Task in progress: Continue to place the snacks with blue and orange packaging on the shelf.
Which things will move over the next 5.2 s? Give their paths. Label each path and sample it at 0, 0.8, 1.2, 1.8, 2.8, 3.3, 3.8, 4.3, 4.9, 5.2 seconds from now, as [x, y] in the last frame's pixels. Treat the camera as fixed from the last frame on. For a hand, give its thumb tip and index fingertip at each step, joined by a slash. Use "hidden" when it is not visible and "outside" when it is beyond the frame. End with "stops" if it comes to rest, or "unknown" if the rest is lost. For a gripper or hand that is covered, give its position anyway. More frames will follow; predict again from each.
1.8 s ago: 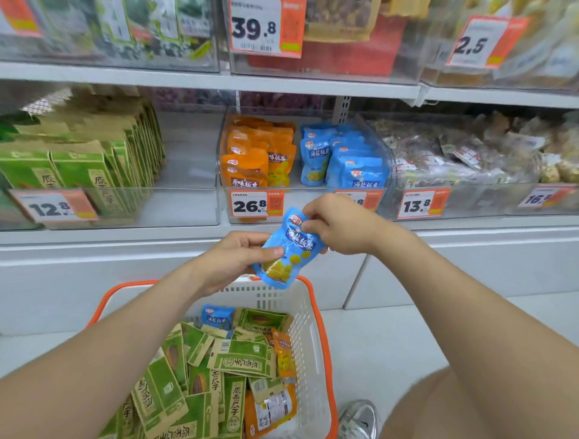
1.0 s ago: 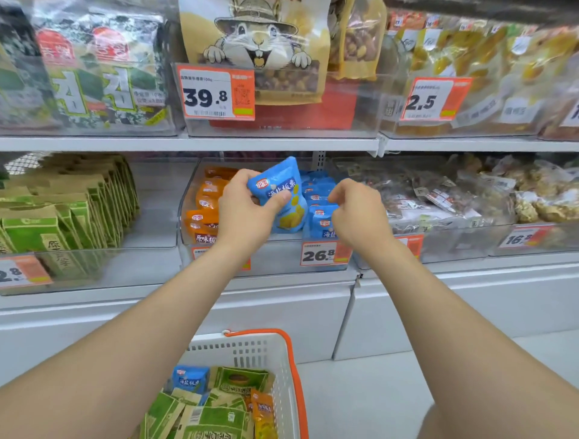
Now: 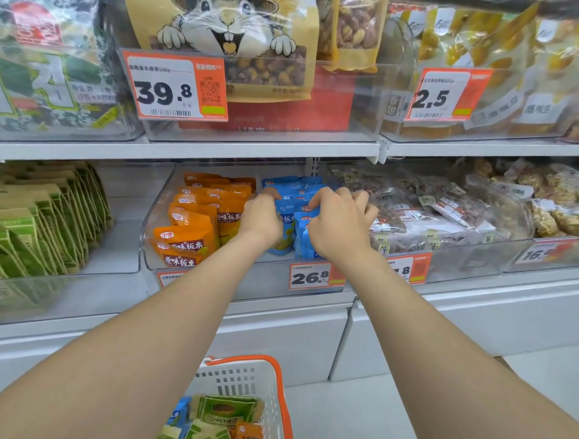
blue snack pouch: [180, 412] [180, 412] [180, 412] [180, 412] [180, 412] [177, 410] [173, 430] [201, 411] [235, 361] [243, 304]
left hand: [277, 217]/[276, 195] [284, 220]/[271, 187] [275, 219]/[276, 180] [218, 283]/[224, 280] [143, 426]/[161, 417] [138, 429]/[161, 410] outside/[151, 429] [167, 388]/[180, 392] [209, 325]/[205, 322] [251, 312]/[237, 273]
right hand: [323, 218]/[315, 203] [323, 219]/[310, 207] [320, 220]/[311, 209] [242, 322]/[239, 330] [190, 394]/[190, 385] [186, 393]/[186, 385] [190, 387]/[189, 382] [213, 372]/[208, 366] [224, 351]/[233, 337] [235, 288]/[247, 273]

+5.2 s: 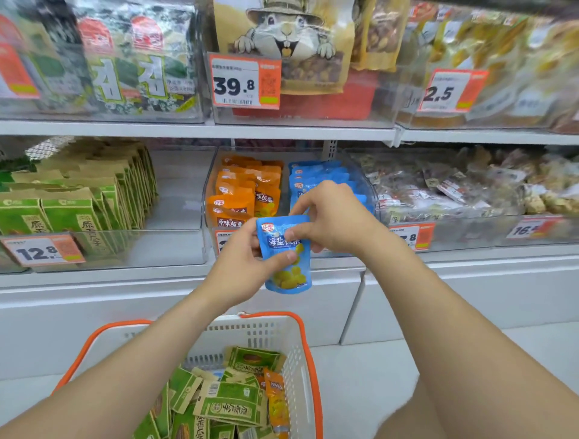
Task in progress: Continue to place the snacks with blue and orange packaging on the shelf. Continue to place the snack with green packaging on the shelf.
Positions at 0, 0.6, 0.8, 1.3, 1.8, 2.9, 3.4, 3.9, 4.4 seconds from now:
blue snack pouch: [285, 254] [302, 193] [308, 199] [313, 205] [314, 206] [306, 208] stops
green sunflower seed packet: [231, 403] [231, 403] [231, 403] [231, 403] [231, 403] [231, 403] [245, 403] [236, 385] [234, 339]
left hand: [296, 254]/[283, 228] [307, 194]/[291, 175] [315, 203]/[299, 180] [310, 206]/[304, 182] [312, 202]/[306, 175] [228, 382]/[232, 377] [211, 416]/[237, 380] [222, 387]/[235, 392] [245, 336]/[245, 342]
right hand: [284, 237]/[293, 226] [369, 189]/[353, 178] [362, 192]/[346, 179] [329, 197]/[329, 192] [330, 210]/[331, 185] [275, 385]/[278, 390] [259, 364]/[253, 368] [267, 353]/[258, 345] [243, 323]/[242, 293]

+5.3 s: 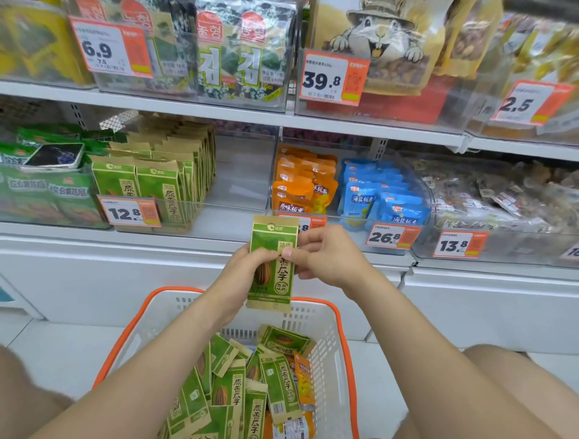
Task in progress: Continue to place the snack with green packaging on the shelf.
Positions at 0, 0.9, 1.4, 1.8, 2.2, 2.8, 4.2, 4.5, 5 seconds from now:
green sunflower seed packet: [272, 263] [213, 152] [226, 170] [227, 151] stops
green sunflower seed packet: [188, 404] [188, 404] [188, 404] [188, 404] [188, 404] [188, 404] [185, 374] [184, 365] [197, 264]
left hand: [275, 251]/[284, 245] [194, 177]/[171, 155] [194, 183]/[163, 153] [187, 182]/[172, 152] [190, 184]/[171, 155] [169, 192]/[159, 200] [146, 296]/[156, 292] [135, 294]/[146, 298] [167, 246]/[161, 257]
right hand: [284, 251]/[286, 250] [227, 167]/[231, 146] [230, 175]/[253, 160] [230, 154]/[247, 146] [231, 162]/[245, 152] [207, 155]/[208, 156] [169, 377]/[159, 374] [173, 359]/[164, 343] [175, 241]/[172, 241]

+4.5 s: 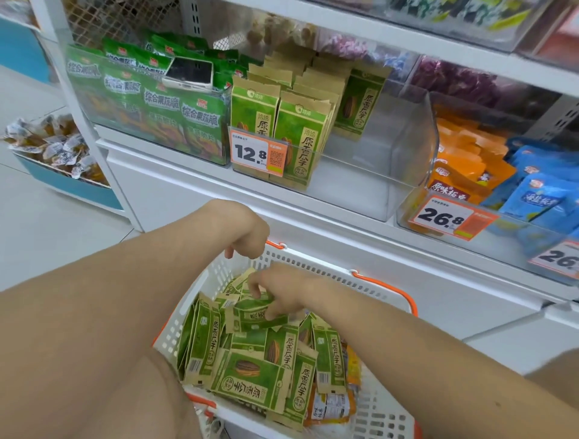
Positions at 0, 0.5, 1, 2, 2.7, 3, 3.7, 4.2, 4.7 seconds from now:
green sunflower seed packet: [258, 313] [301, 223] [320, 167] [348, 152] [361, 135] [361, 124] [354, 113] [353, 105] [353, 105]
left hand: [248, 244]/[252, 248] [297, 203]/[286, 213] [332, 135]/[316, 146] [353, 118]/[356, 114] [338, 133]/[330, 95] [337, 133]/[326, 99] [336, 131]/[326, 105] [335, 131]/[330, 108] [293, 275]/[283, 262]
right hand: [268, 316]/[261, 298] [303, 199]/[300, 199] [316, 197]/[324, 147] [373, 134]/[358, 122] [383, 135]/[386, 104] [377, 114]/[384, 109] [372, 105]/[394, 109] [365, 108]/[359, 114] [341, 251]/[351, 248]

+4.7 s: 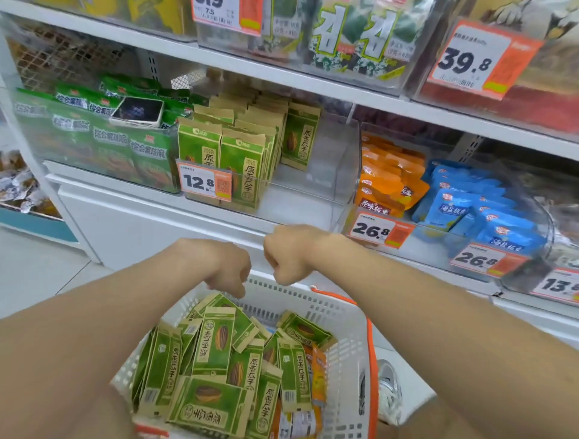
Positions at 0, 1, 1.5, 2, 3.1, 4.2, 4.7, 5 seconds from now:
green sunflower seed packet: [306, 331] [289, 329] [285, 327] [257, 289] [272, 200] [307, 153] [298, 141] [299, 144]
left hand: [243, 294]/[234, 282] [260, 303]/[253, 302] [241, 290]/[253, 284] [253, 284]/[248, 259] [267, 177]/[280, 190] [261, 168]/[258, 134] [272, 167]/[263, 129] [275, 166]/[265, 132]
right hand: [285, 268]/[292, 264] [309, 345]/[308, 338] [291, 314]/[282, 320] [256, 266]/[260, 250] [298, 157]/[292, 173] [316, 156]/[320, 148] [300, 149]/[306, 144] [303, 150]/[316, 145]

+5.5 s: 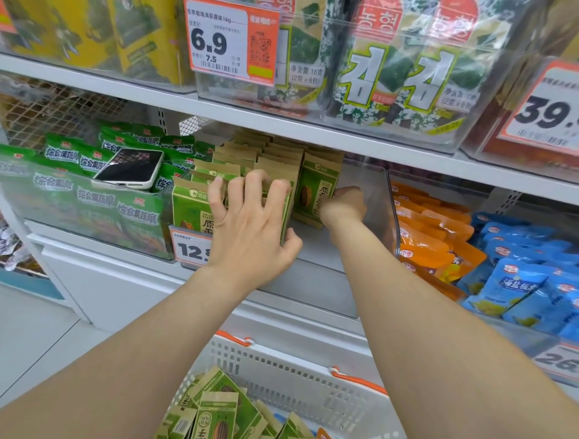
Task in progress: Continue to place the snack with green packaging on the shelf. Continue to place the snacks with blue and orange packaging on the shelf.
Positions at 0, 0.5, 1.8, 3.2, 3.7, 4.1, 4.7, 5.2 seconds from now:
orange snack pouch: [323, 434] [323, 434] [323, 434] [293, 411] [321, 322] [322, 318] [418, 236] [402, 255]
left hand: [289, 233]/[277, 196] [288, 233]/[276, 197] outside outside/[298, 438] [352, 429]/[344, 401] [377, 417]/[368, 375] [457, 309]/[434, 259] [455, 290]/[439, 253]
right hand: [329, 195]/[338, 193] [337, 192]/[334, 194] outside [302, 436]/outside [367, 357]/[353, 349] [369, 344]/[361, 333] [547, 263]/[529, 232] [480, 273]/[475, 249]

